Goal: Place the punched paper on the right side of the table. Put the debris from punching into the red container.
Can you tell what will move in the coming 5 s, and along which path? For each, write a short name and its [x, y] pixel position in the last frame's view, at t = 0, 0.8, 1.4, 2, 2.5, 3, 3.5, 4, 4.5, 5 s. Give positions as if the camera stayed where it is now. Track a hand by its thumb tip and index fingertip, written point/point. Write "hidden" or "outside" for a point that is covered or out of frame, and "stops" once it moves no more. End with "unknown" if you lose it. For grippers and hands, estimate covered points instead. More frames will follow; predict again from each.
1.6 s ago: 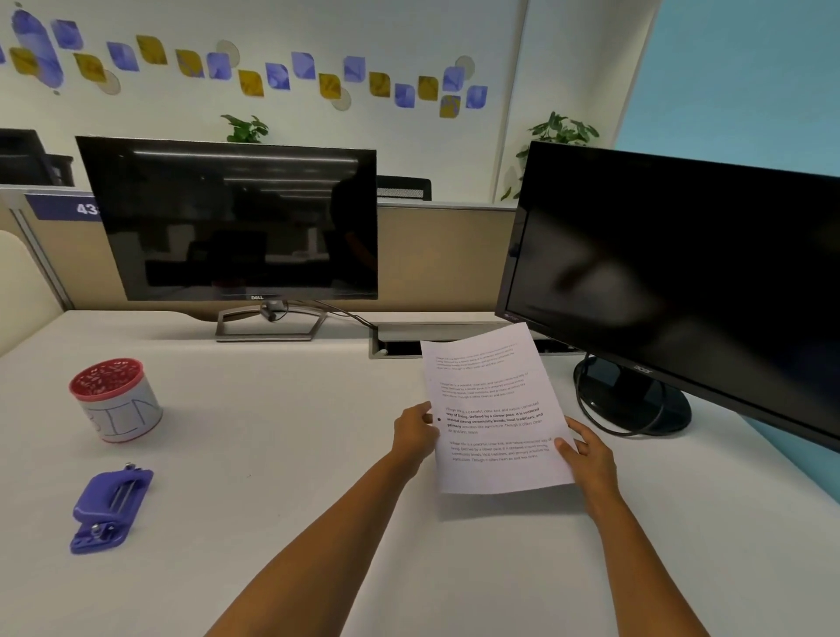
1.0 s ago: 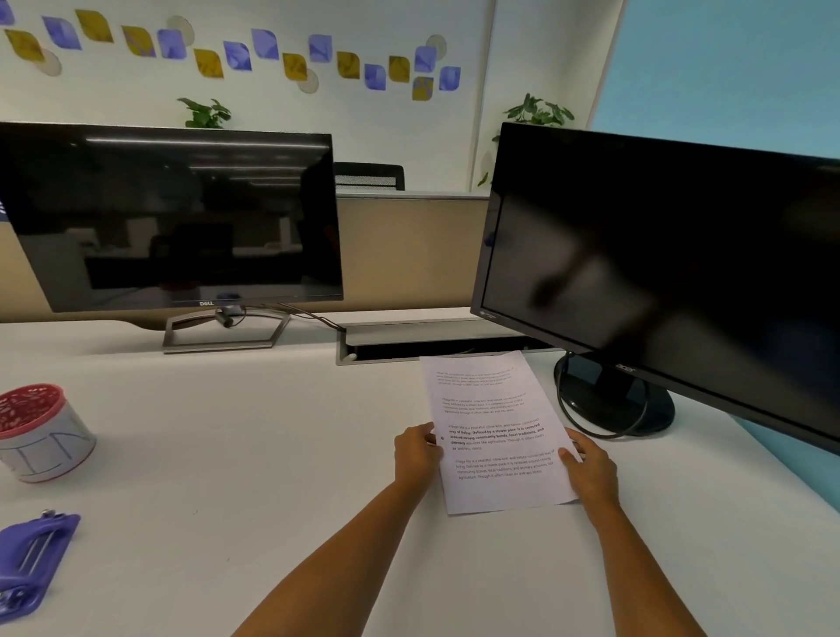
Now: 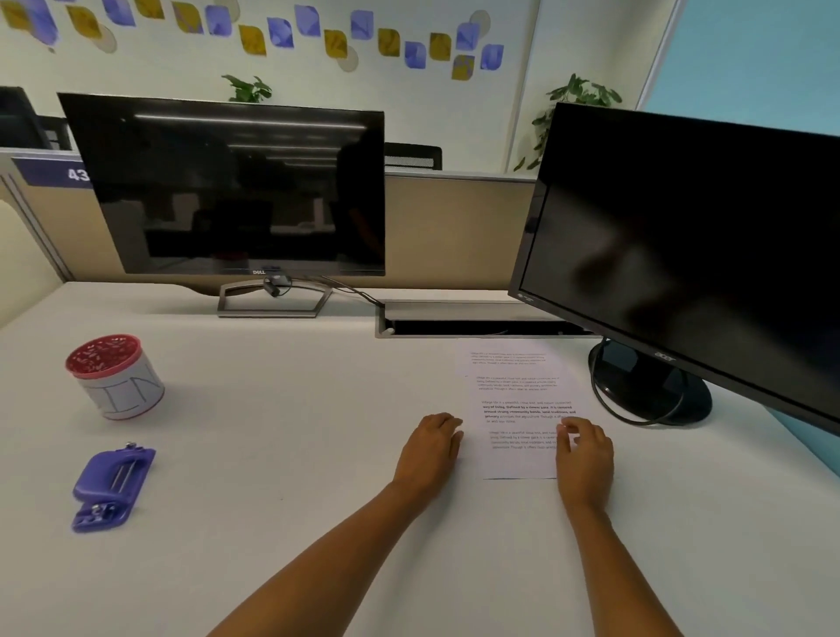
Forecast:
left hand: [458, 427]/[458, 411] [225, 460]/[232, 449] [236, 457]/[241, 452] [249, 451]/[248, 451] [247, 451]/[242, 457] [216, 439]/[207, 441] [104, 352]/[110, 346] [76, 334]/[84, 332] [90, 327]/[93, 328] [156, 359]/[166, 354]
right hand: [562, 430]/[566, 422] [314, 466]/[313, 464] [279, 494]/[286, 491] [288, 486]/[291, 494] [290, 478]/[288, 483] [286, 462]/[288, 462] [192, 369]/[198, 360] [120, 326]/[124, 326] [124, 318]/[139, 322] [270, 342]/[272, 349]

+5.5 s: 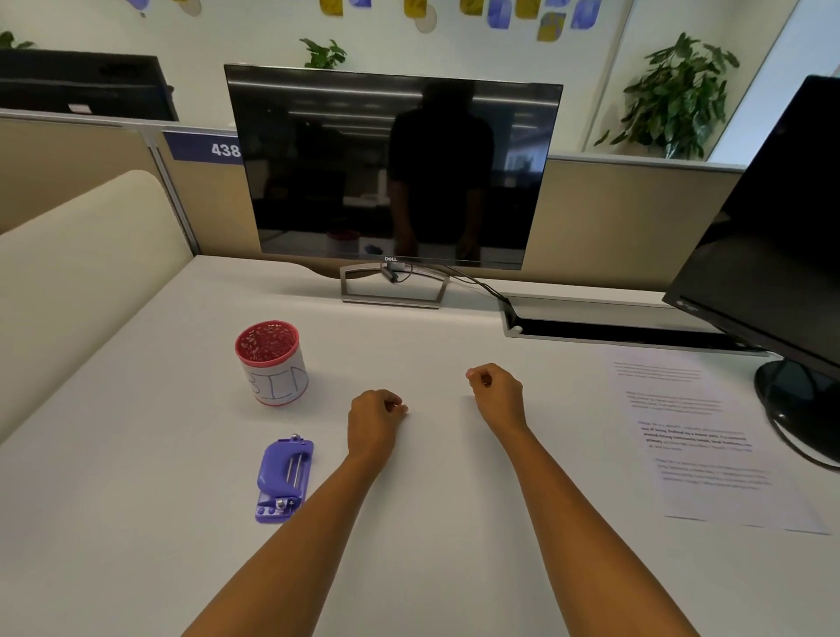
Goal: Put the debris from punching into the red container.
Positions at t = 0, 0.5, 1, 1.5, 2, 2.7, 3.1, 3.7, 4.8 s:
left hand: [404, 405]/[399, 402] [408, 396]/[410, 398] [398, 394]/[399, 399] [390, 393]/[389, 392] [402, 399]/[397, 396] [404, 401]/[405, 401] [395, 395]/[401, 399] [404, 399]/[401, 400] [359, 357]/[361, 358]
right hand: [475, 373]/[471, 376] [438, 372]/[430, 364] [435, 371]/[435, 369] [442, 399]/[434, 396] [443, 375]/[447, 374] [443, 375]/[447, 372] [452, 379]/[455, 376] [470, 382]/[472, 376] [421, 348]/[420, 342]

